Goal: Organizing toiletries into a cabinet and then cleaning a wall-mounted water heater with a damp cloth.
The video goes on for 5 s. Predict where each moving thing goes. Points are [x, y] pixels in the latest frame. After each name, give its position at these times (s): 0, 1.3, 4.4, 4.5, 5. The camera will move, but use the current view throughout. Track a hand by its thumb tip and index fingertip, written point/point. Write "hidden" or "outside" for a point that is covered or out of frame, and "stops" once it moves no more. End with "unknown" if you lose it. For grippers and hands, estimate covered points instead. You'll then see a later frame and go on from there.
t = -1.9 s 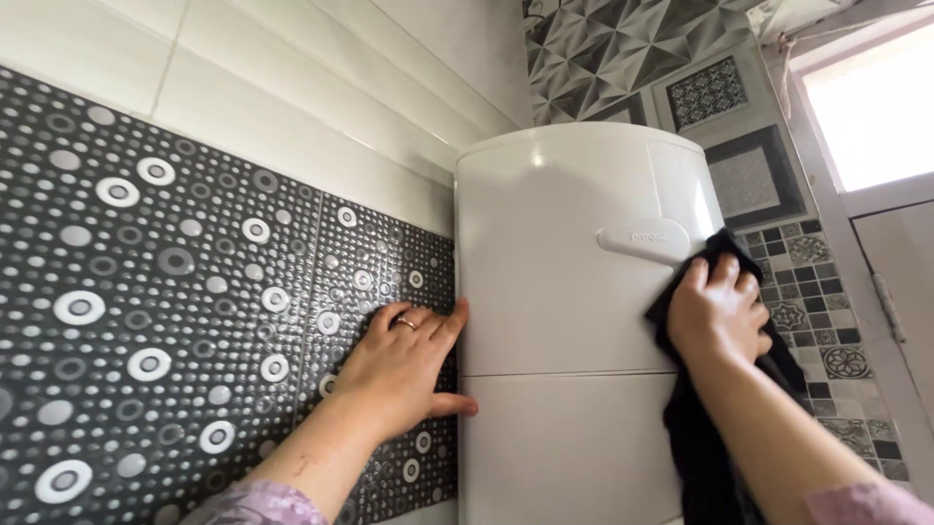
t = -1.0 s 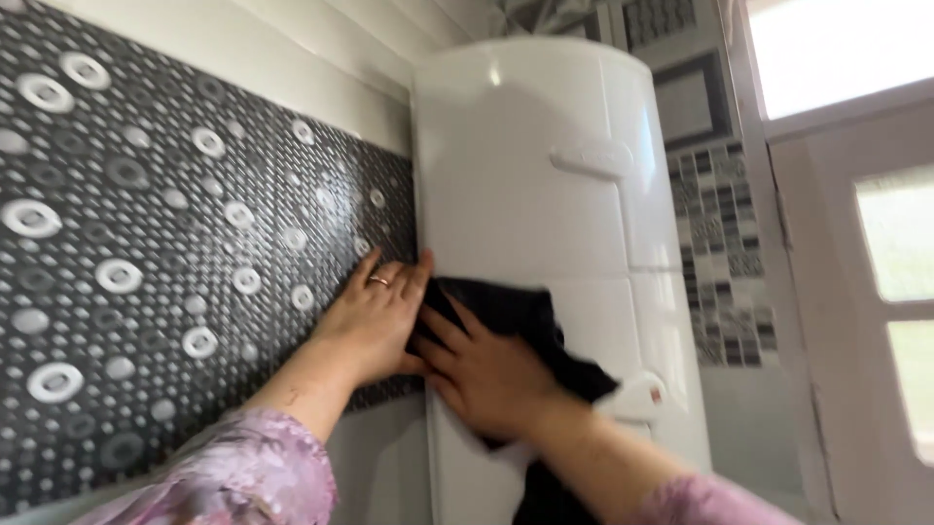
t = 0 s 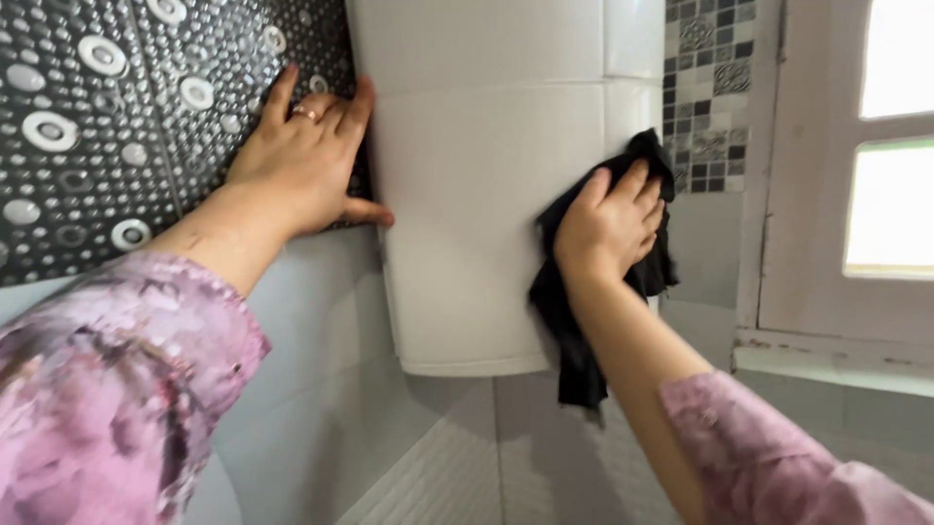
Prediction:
black cloth: [591, 255] [574, 202] [635, 185] [632, 208] [635, 325]
left hand: [389, 224]/[360, 76] [389, 228]/[346, 47] [421, 195]/[352, 91] [420, 196]/[350, 91] [424, 203]/[356, 106]
right hand: [597, 172]/[644, 164] [561, 116]/[604, 49] [673, 144]/[664, 113] [667, 173]/[670, 168] [667, 262]/[689, 267]

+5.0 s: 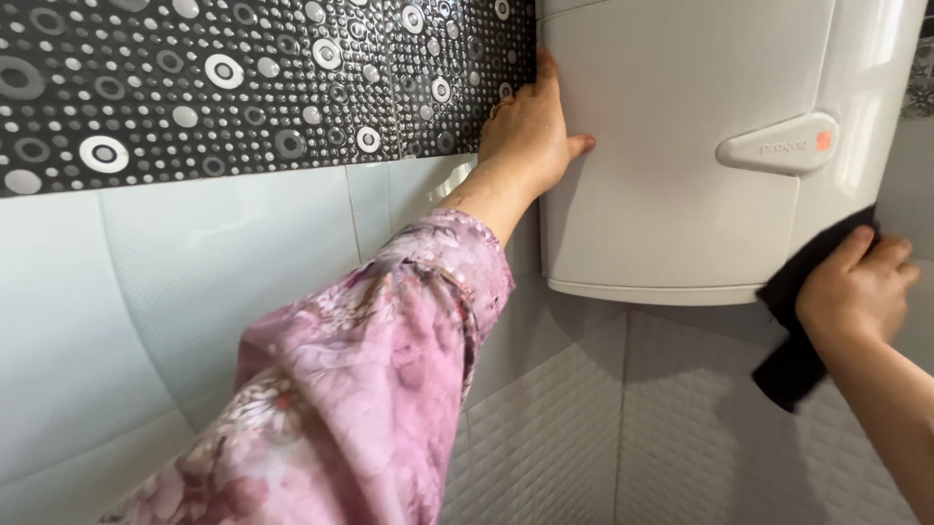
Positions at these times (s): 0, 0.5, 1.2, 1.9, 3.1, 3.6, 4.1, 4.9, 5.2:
black cloth: [806, 299] [761, 369] [801, 210] [758, 119] outside outside outside outside outside
left hand: [590, 146]/[537, 47] [716, 227]/[662, 275] [767, 168]/[768, 194] [745, 83]/[740, 72] [531, 41]/outside [521, 23]/outside [522, 19]/outside [523, 41]/outside [529, 38]/outside
right hand: [867, 230]/[897, 240] [777, 311]/[766, 322] [857, 139]/[865, 132] [831, 114]/[804, 130] outside outside outside outside outside

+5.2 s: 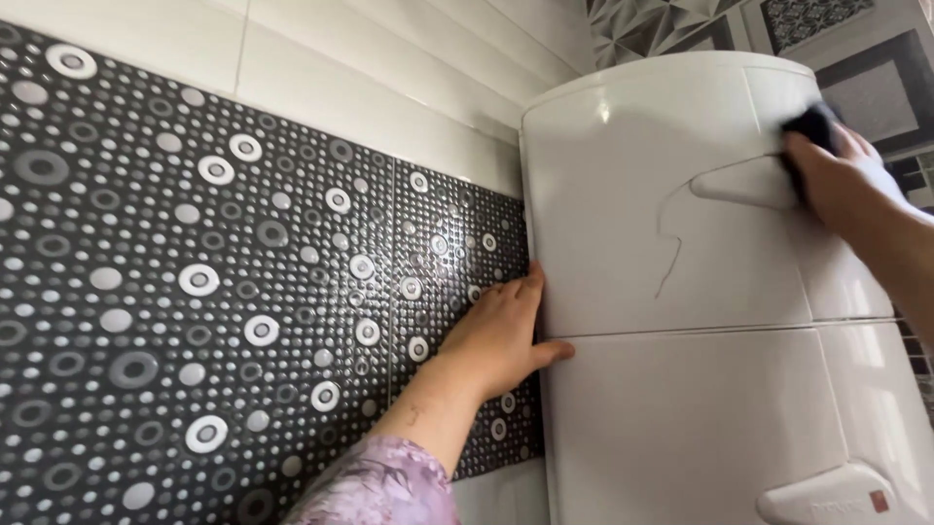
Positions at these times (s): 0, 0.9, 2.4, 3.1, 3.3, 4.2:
black cloth: [810, 143] [612, 248] [649, 335] outside outside [711, 367]
left hand: [576, 349]/[534, 257] [555, 330]/[533, 261] [561, 351]/[535, 272] [610, 495]/[566, 435] [622, 519]/[557, 432] [538, 415]/[538, 393]
right hand: [789, 141]/[805, 137] [565, 323]/[568, 243] [590, 411]/[601, 323] outside outside [718, 421]/[694, 356]

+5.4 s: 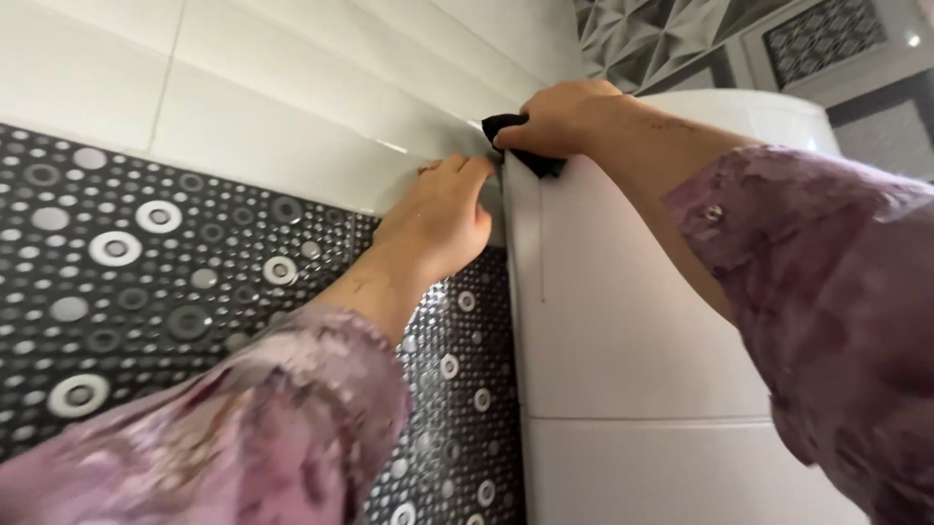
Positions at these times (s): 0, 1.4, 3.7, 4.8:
black cloth: [522, 143] [674, 90] [725, 160] [820, 193]
left hand: [476, 206]/[489, 170] [490, 205]/[498, 167] [580, 246]/[519, 157] [598, 254]/[531, 149]
right hand: [498, 141]/[533, 136] [669, 111]/[668, 86] [703, 196]/[740, 166] [835, 190]/[845, 175]

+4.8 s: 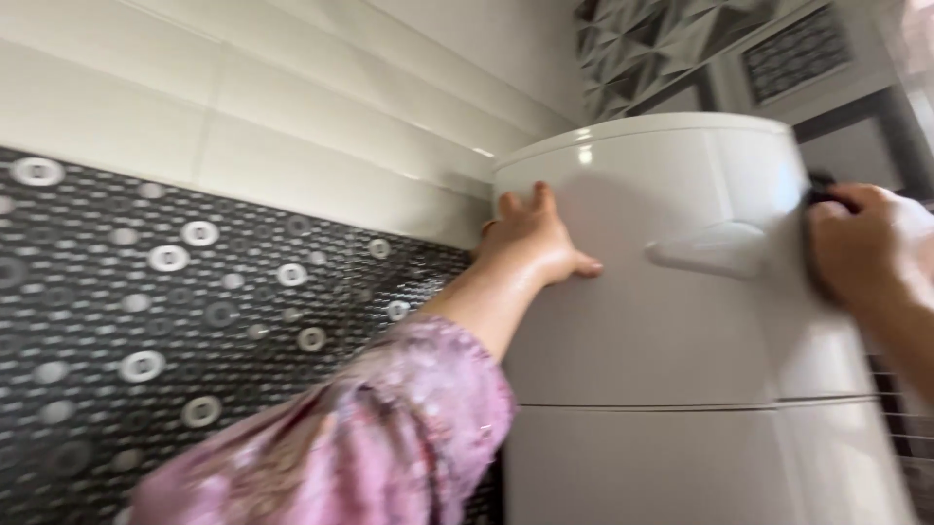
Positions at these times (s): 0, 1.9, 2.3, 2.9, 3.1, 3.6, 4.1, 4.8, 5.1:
black cloth: [820, 211] hidden [648, 356] [861, 268] [884, 342] outside outside hidden hidden
left hand: [597, 276]/[533, 178] [598, 299]/[533, 241] [560, 335]/[536, 293] [578, 373]/[519, 311] [581, 377]/[523, 322] [651, 478]/[590, 419] outside unknown

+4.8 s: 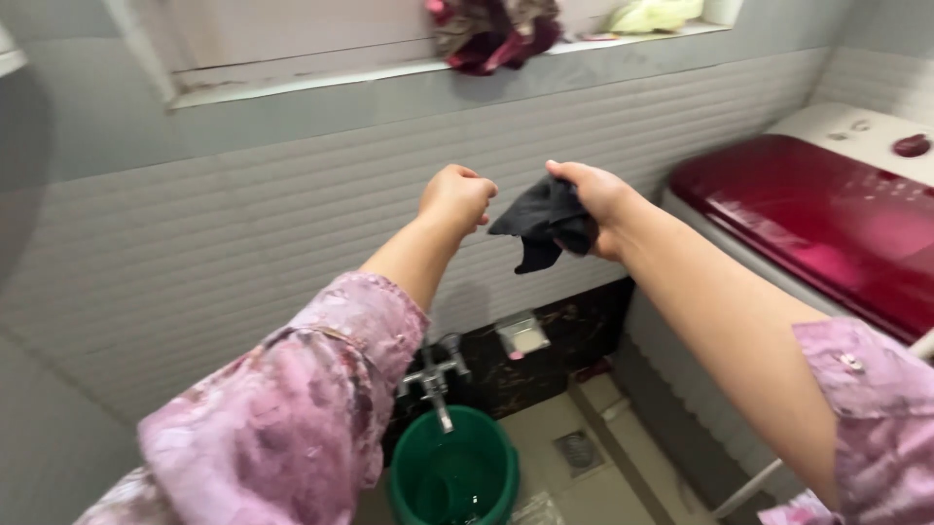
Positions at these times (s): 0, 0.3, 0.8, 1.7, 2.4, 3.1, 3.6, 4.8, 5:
black cloth: [544, 222] [671, 215] [868, 226] hidden hidden hidden hidden hidden hidden
chrome tap handle: [463, 367] hidden hidden hidden [472, 284] [451, 275] stops
left hand: [495, 188]/[485, 186] [629, 194]/[619, 198] [715, 219]/[712, 223] [464, 282]/[470, 290] [421, 349]/[425, 353] [423, 335]/[433, 334] [417, 328]/[428, 330] [400, 331]/[420, 326] [402, 332]/[428, 325]
right hand: [551, 172]/[544, 193] [687, 178]/[681, 186] [879, 192]/[882, 194] [544, 271]/[540, 286] [461, 293]/[481, 301] [433, 329]/[426, 335] [421, 342]/[420, 344] [409, 331]/[411, 337] [400, 331]/[410, 347]

